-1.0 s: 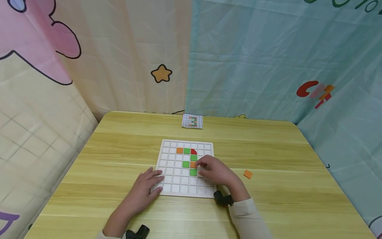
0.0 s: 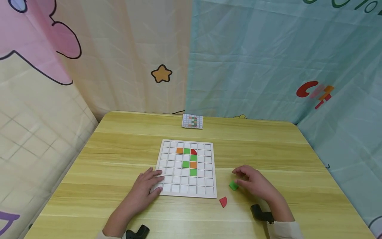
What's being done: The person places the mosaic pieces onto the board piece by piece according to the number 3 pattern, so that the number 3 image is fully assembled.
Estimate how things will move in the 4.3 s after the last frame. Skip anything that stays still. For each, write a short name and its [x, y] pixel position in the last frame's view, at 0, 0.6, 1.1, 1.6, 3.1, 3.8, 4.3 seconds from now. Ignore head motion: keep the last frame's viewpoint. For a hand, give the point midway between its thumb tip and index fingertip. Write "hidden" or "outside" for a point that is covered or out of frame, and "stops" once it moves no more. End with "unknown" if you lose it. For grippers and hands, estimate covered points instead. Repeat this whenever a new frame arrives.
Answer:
green square mosaic tile: [233, 186] [233, 186] [233, 186] [233, 185] [232, 184] [229, 181] [222, 178]
right hand: [233, 178] [233, 184] [233, 186] [232, 187] [231, 186] [228, 184] [221, 181]

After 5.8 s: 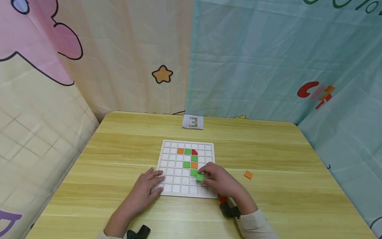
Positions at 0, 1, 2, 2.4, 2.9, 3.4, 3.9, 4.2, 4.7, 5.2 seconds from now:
green square mosaic tile: [200, 177] [189, 178] [185, 180] stops
right hand: [199, 180] [188, 180] [185, 182] [185, 181] [196, 175] [216, 171] [234, 170] [246, 169] [251, 171] [248, 174]

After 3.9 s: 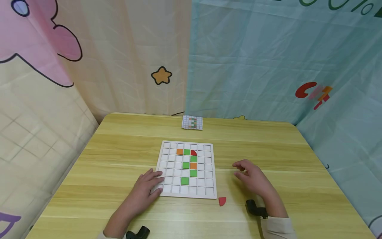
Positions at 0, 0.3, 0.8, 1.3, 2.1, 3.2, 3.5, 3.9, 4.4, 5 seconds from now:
orange square mosaic tile: [248, 175] [248, 175] [248, 175] [248, 175] [247, 174] [247, 175] [247, 174] [244, 174] [239, 172] [225, 168]
right hand: [233, 170] [245, 169] [250, 171] [247, 174] [247, 175] [246, 176] [246, 176] [244, 176] [239, 173] [225, 170]

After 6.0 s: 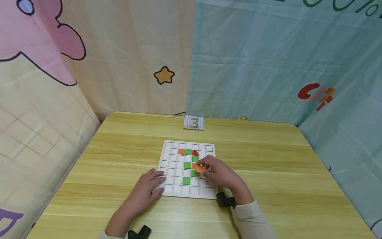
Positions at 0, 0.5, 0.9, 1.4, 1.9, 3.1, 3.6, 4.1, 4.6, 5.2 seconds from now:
orange square mosaic tile: [199, 169] [187, 171] [180, 175] [178, 180] stops
right hand: [198, 171] [186, 173] [179, 176] [177, 181] [177, 181] [183, 176] [201, 179] [216, 188] [220, 198] [221, 200]

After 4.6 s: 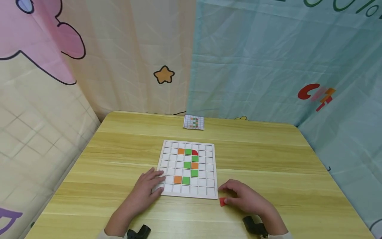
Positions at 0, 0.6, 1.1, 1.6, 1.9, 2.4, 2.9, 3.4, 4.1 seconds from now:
red quarter-circle mosaic tile: [223, 201] [222, 199] [222, 198] [222, 197] [222, 196] [221, 195] [219, 188] [210, 181] [198, 179]
right hand: [219, 198] [221, 200] [221, 200] [221, 199] [220, 199] [220, 196] [217, 190] [208, 183] [196, 180]

